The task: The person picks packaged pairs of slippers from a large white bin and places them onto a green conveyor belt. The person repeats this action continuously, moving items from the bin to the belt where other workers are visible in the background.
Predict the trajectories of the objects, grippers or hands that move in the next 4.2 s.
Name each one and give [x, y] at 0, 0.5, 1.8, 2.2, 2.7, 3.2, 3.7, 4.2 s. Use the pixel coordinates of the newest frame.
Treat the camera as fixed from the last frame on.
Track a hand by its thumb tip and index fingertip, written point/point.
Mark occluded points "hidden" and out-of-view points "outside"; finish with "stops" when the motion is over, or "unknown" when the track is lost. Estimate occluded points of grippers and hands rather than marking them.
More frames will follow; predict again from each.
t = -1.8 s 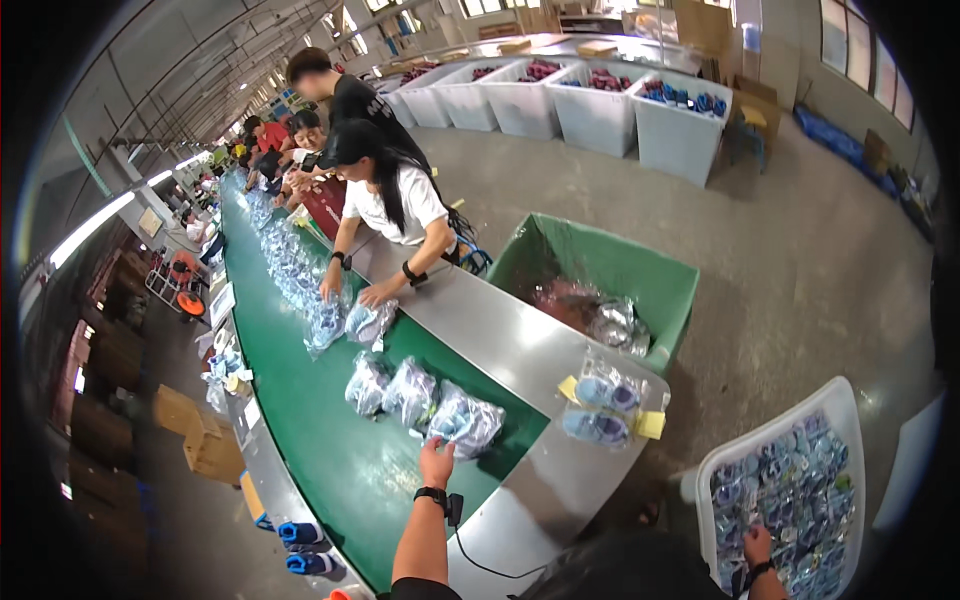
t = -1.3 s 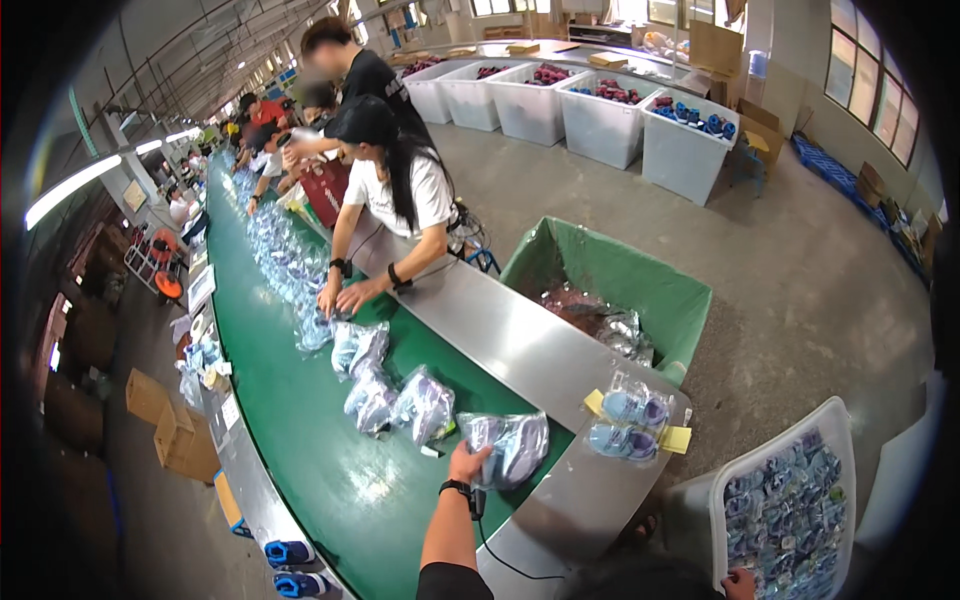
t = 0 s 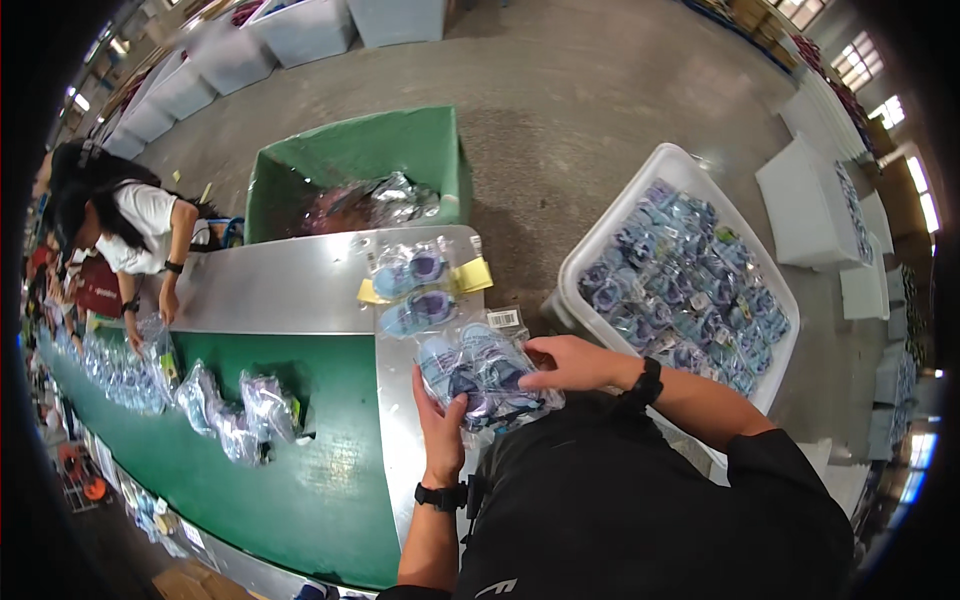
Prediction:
bagged pair of blue shoes: [483, 375] [513, 369] [679, 203] [668, 189] stops
bagged pair of blue shoes: [270, 406] [270, 406] hidden hidden hidden hidden hidden [331, 410]
left hand: [463, 396]/[421, 364] [478, 389]/[444, 354] [519, 342]/[512, 340] [492, 385]/[477, 384] [496, 380]/[479, 381] [438, 395]/[428, 393] [377, 434]/[369, 417] [318, 434]/[308, 435]
right hand: [530, 376]/[524, 357] [571, 357]/[550, 344] [712, 214]/[705, 214] [669, 213]/[681, 202] [658, 221]/[670, 208] [625, 256]/[632, 239] [637, 344]/[646, 321] [666, 356]/[665, 336]

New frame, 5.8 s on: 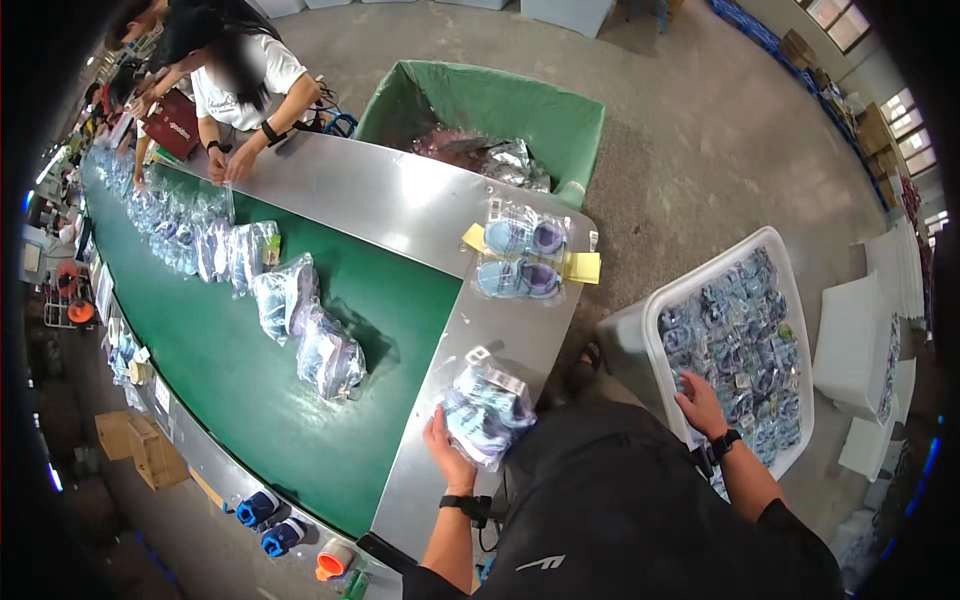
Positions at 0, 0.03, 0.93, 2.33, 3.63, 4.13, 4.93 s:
bagged pair of blue shoes: [487, 412] [487, 410] [554, 330] [767, 272] stops
bagged pair of blue shoes: [330, 357] [330, 357] [330, 357] [330, 357] [393, 372] [418, 387] [476, 401]
left hand: [455, 428]/[437, 405] [455, 429]/[438, 407] [576, 354]/[536, 320] [495, 452]/[478, 439] [380, 374]/[350, 366] [416, 413]/[384, 409] [463, 425]/[441, 400]
right hand: [680, 397]/[684, 374] [679, 396]/[681, 373] [633, 409]/[635, 359] [741, 334]/[749, 318] [698, 402]/[702, 391] [686, 390]/[688, 378] [650, 376]/[648, 358]

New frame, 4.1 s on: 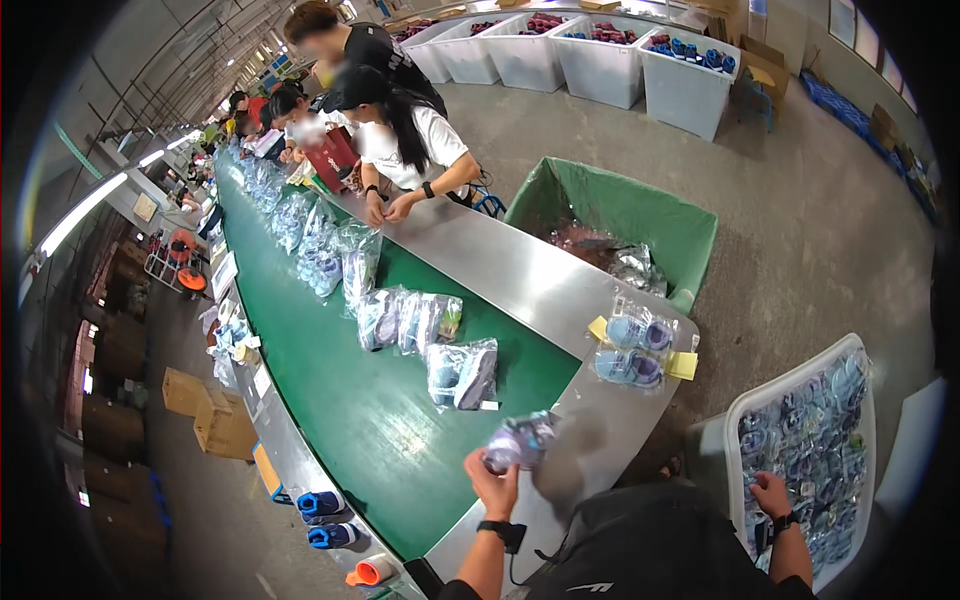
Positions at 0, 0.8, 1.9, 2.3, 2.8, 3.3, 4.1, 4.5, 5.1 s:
bagged pair of blue shoes: [521, 441] [567, 465] [718, 431] [737, 436] [832, 394] stops
bagged pair of blue shoes: [462, 374] [462, 374] [462, 374] [462, 374] [462, 374] [462, 374] [503, 408] [516, 404] [523, 401]
left hand: [512, 462]/[485, 451] [550, 480]/[536, 457] [715, 433]/[691, 407] [737, 431]/[722, 418] [663, 459]/[653, 446] [574, 473]/[562, 462] [492, 419]/[469, 415] [504, 430]/[482, 417] [515, 412]/[491, 391]
right hand: [752, 489]/[756, 479] [722, 464]/[723, 449] [775, 436]/[773, 420] [755, 467]/[770, 432] [834, 424]/[840, 405] [781, 476]/[790, 462] [749, 529]/[756, 522] [743, 496]/[750, 487] [737, 512]/[742, 505]

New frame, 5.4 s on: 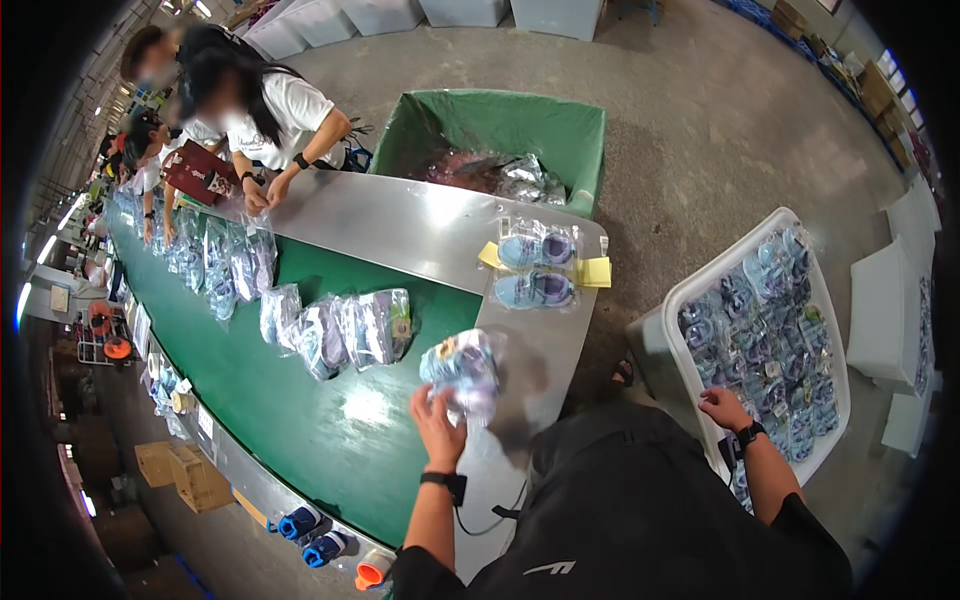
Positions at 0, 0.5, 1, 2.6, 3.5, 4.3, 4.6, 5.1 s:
bagged pair of blue shoes: [462, 372] [461, 379] [618, 358] [747, 289] stops
bagged pair of blue shoes: [377, 327] [377, 327] [377, 327] [377, 327] [420, 341] [483, 386] [494, 378] [669, 358]
left hand: [457, 417]/[449, 394] [468, 394]/[421, 396] [594, 376]/[557, 333] [505, 459]/[490, 449] [403, 350]/[387, 355] [454, 423]/[433, 410] [472, 413]/[455, 390] [599, 390]/[582, 353]
right hand: [702, 407]/[703, 398] [681, 385]/[681, 372] [634, 367]/[635, 332] [732, 316]/[730, 297] [737, 418]/[744, 408] [710, 387]/[714, 373] [678, 369]/[678, 351] [667, 360]/[647, 352]

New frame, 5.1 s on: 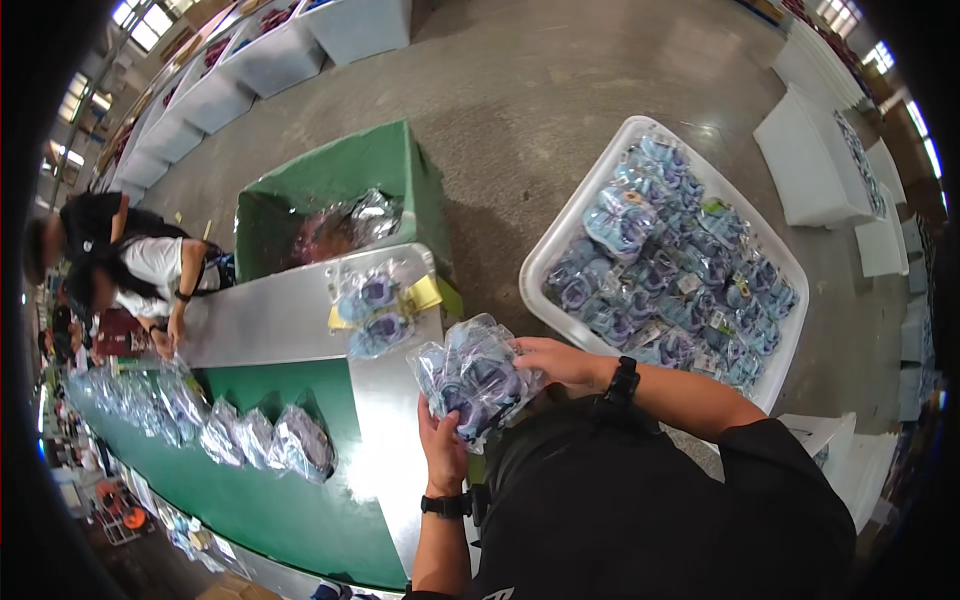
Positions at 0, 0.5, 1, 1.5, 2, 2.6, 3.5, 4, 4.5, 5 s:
bagged pair of blue shoes: [477, 376] [550, 335] [589, 272] [577, 280] [582, 271] [577, 277] stops
bagged pair of blue shoes: [300, 442] [300, 442] [300, 442] [300, 442] [300, 442] [320, 446] [390, 436] [472, 350] [649, 269] [702, 190]
left hand: [455, 415]/[435, 382] [526, 384]/[499, 356] [441, 472]/[435, 468] [441, 497]/[436, 493] [419, 498]/[410, 489] [319, 469]/[302, 476] [384, 454]/[346, 454] [429, 368]/[405, 364] [463, 396]/[453, 384] [414, 475]/[408, 467]
right hand: [515, 358]/[499, 354] [568, 330]/[554, 312] [607, 270]/[608, 249] [567, 312]/[557, 282] [566, 293]/[568, 263] [647, 330]/[656, 313] [497, 350]/[490, 325] [463, 426]/[438, 385] [684, 288]/[679, 264] [696, 250]/[699, 232]

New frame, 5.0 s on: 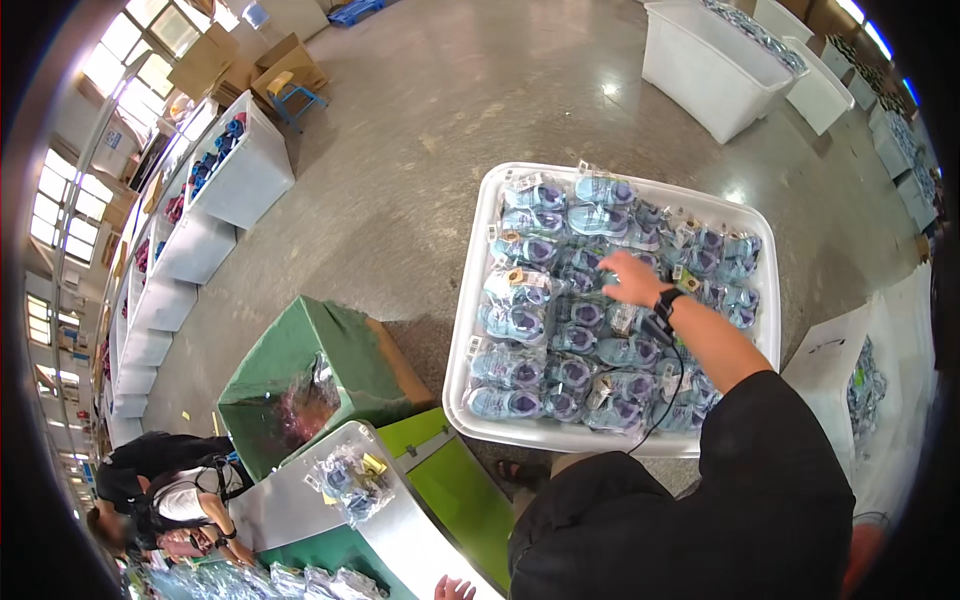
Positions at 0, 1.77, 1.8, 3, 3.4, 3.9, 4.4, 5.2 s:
bagged pair of blue shoes: [354, 586] [383, 562] [383, 563] [446, 523] [544, 460] [594, 274] stops
bagged pair of blue shoes: [319, 583] [319, 583] [319, 583] [319, 583] [319, 583] [319, 583] [319, 583] [384, 563]
left hand: [448, 584]/[445, 577] [398, 571]/[390, 576] [401, 572]/[391, 579] [437, 542]/[421, 517] [509, 491]/[513, 477] [485, 543]/[477, 536] [471, 567]/[465, 559] [382, 584]/[372, 596]
right hand: [608, 291]/[604, 269] [591, 416]/[589, 402] [587, 418]/[585, 405] [484, 536]/[461, 518] [557, 487]/[532, 472] [629, 302]/[615, 279] [622, 389]/[619, 368] [613, 415]/[605, 399]

